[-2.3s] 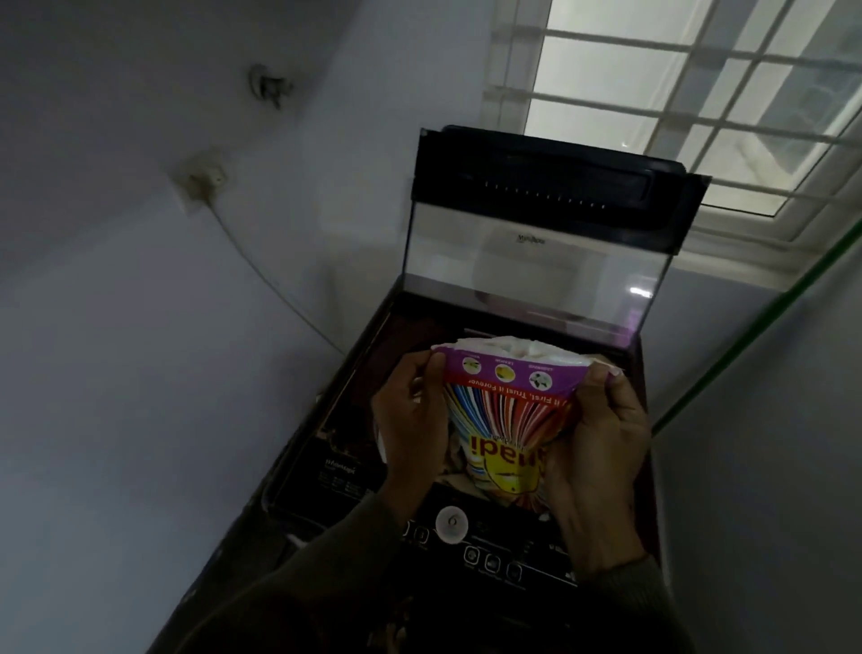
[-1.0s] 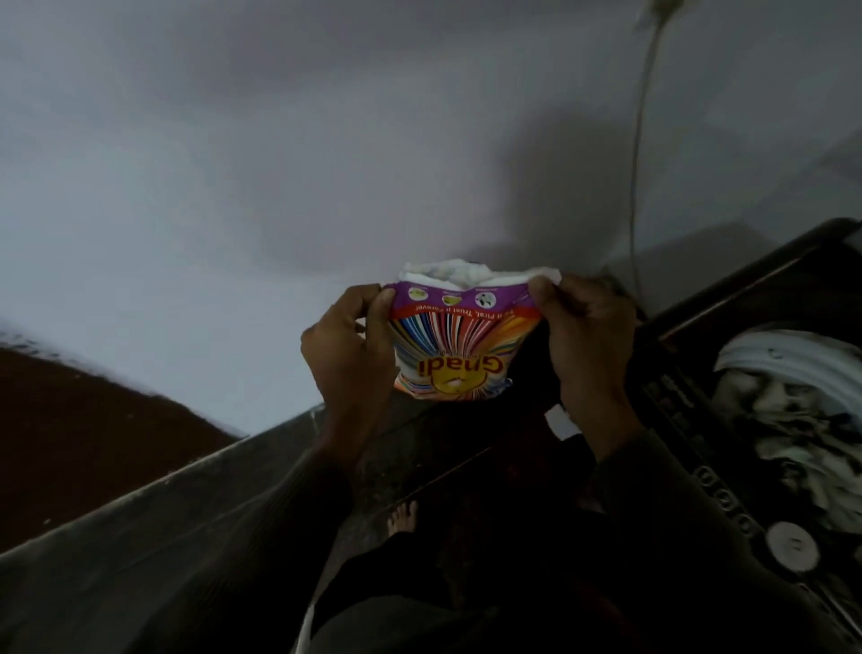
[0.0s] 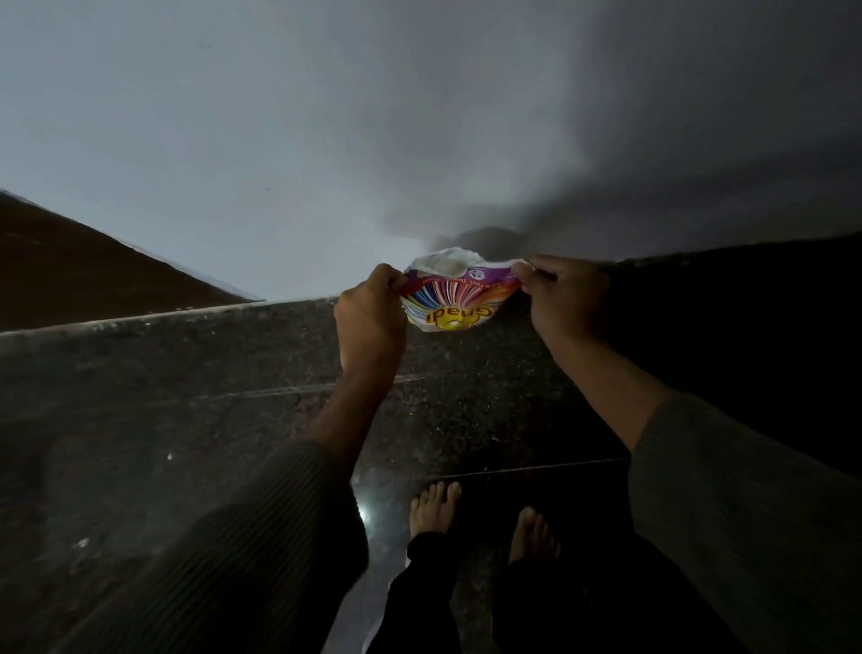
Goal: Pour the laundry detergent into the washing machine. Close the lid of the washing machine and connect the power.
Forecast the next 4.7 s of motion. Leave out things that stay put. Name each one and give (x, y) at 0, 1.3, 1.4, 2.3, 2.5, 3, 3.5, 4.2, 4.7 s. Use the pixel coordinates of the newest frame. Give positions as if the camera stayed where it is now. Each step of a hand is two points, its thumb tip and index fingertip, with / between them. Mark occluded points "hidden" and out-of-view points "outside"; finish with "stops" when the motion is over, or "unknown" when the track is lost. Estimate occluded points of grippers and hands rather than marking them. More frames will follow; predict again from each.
colorful detergent packet: (455, 293) (457, 273) (457, 273) (457, 273) (457, 273) hidden hidden hidden hidden
left hand: (399, 279)/(400, 284) (555, 335)/(545, 278) (612, 356)/(603, 280) unknown
right hand: (517, 267)/(522, 259) (604, 346)/(650, 311) (674, 364)/(753, 313) unknown

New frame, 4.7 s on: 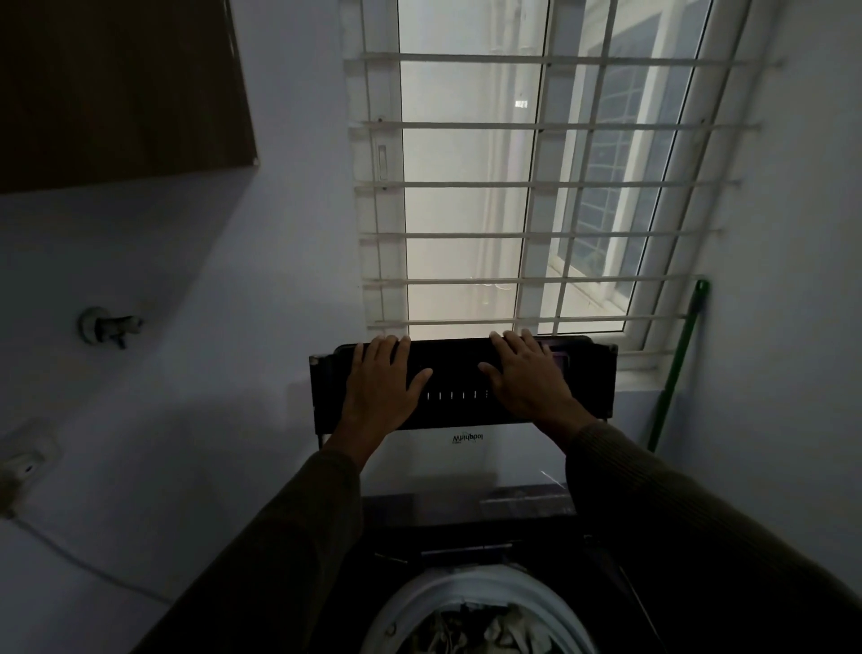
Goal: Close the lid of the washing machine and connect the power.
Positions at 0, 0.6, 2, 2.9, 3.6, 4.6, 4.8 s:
glass washing machine lid: (463, 432) (471, 447) (489, 614) (488, 630) (486, 618) stops
left hand: (428, 368)/(402, 341) (425, 399)/(400, 379) outside outside outside outside outside
right hand: (483, 362)/(494, 332) (515, 386)/(514, 369) outside outside outside outside outside

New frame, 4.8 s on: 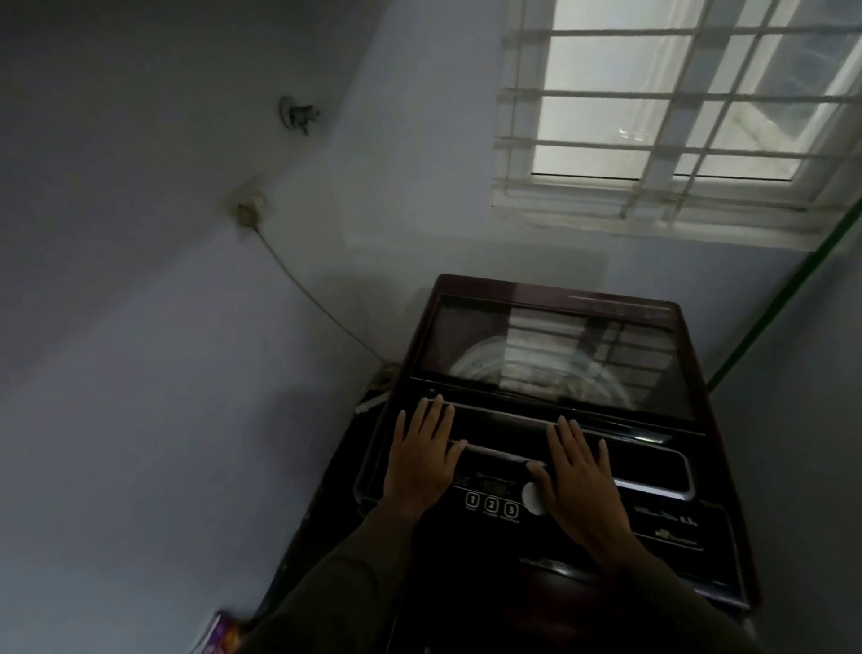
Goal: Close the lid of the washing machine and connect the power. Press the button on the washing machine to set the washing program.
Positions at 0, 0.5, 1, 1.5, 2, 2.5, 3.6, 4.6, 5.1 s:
left hand: (460, 441)/(447, 415) (348, 338)/(339, 323) (254, 249)/(230, 228) (239, 251)/(215, 188) (222, 250)/(207, 186) (226, 261)/(208, 196) (444, 317)/(433, 318) (452, 484)/(433, 433) (451, 526)/(424, 441)
right hand: (534, 462)/(551, 426) (416, 354)/(434, 340) (316, 245)/(333, 238) (255, 215)/(271, 194) (234, 217)/(263, 195) (226, 216)/(264, 203) (443, 341)/(462, 334) (496, 533)/(513, 491) (450, 554)/(477, 499)

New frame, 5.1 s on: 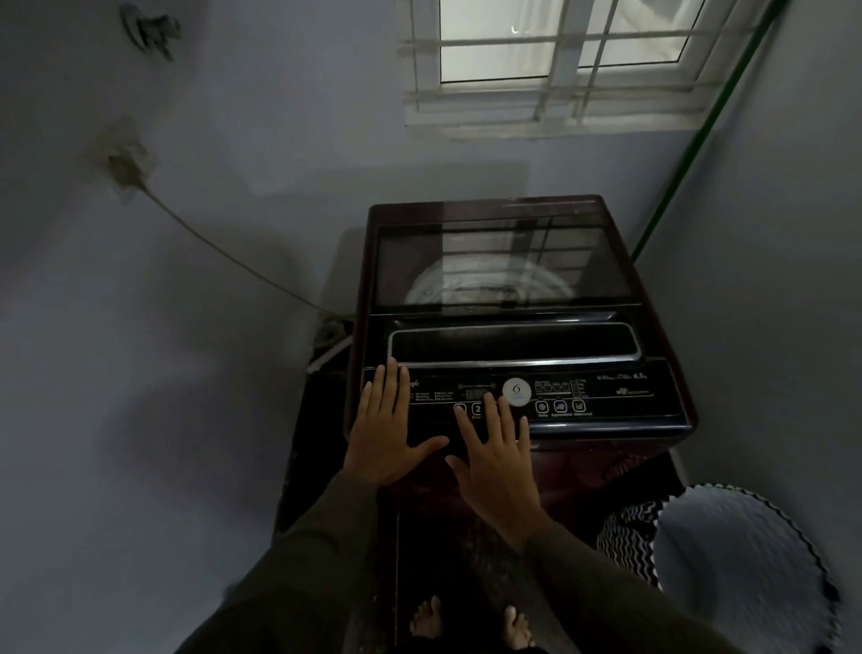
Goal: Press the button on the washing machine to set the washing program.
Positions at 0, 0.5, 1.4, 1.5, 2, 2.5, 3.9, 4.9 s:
left hand: (446, 436)/(401, 369) (429, 412)/(396, 367) (429, 409)/(395, 365) (430, 410)/(396, 366) (429, 410)/(396, 365) (429, 410)/(395, 366) (429, 411)/(391, 364) (424, 413)/(377, 363)
right hand: (450, 460)/(463, 407) (458, 466)/(464, 407) (463, 486)/(465, 415) (463, 482)/(466, 414) (463, 482)/(470, 416) (468, 483)/(472, 416) (472, 483)/(471, 416) (459, 479)/(472, 417)

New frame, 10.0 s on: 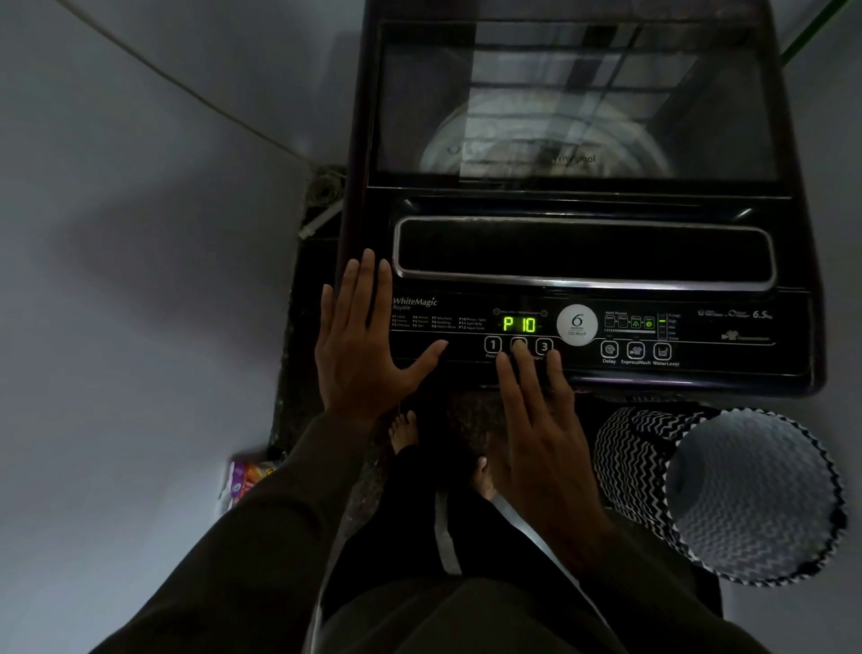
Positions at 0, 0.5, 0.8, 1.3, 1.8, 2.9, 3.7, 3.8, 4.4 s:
right hand: (494, 435)/(510, 359) (501, 434)/(520, 361) (536, 426)/(572, 357) (534, 425)/(561, 350) (541, 425)/(553, 350) stops

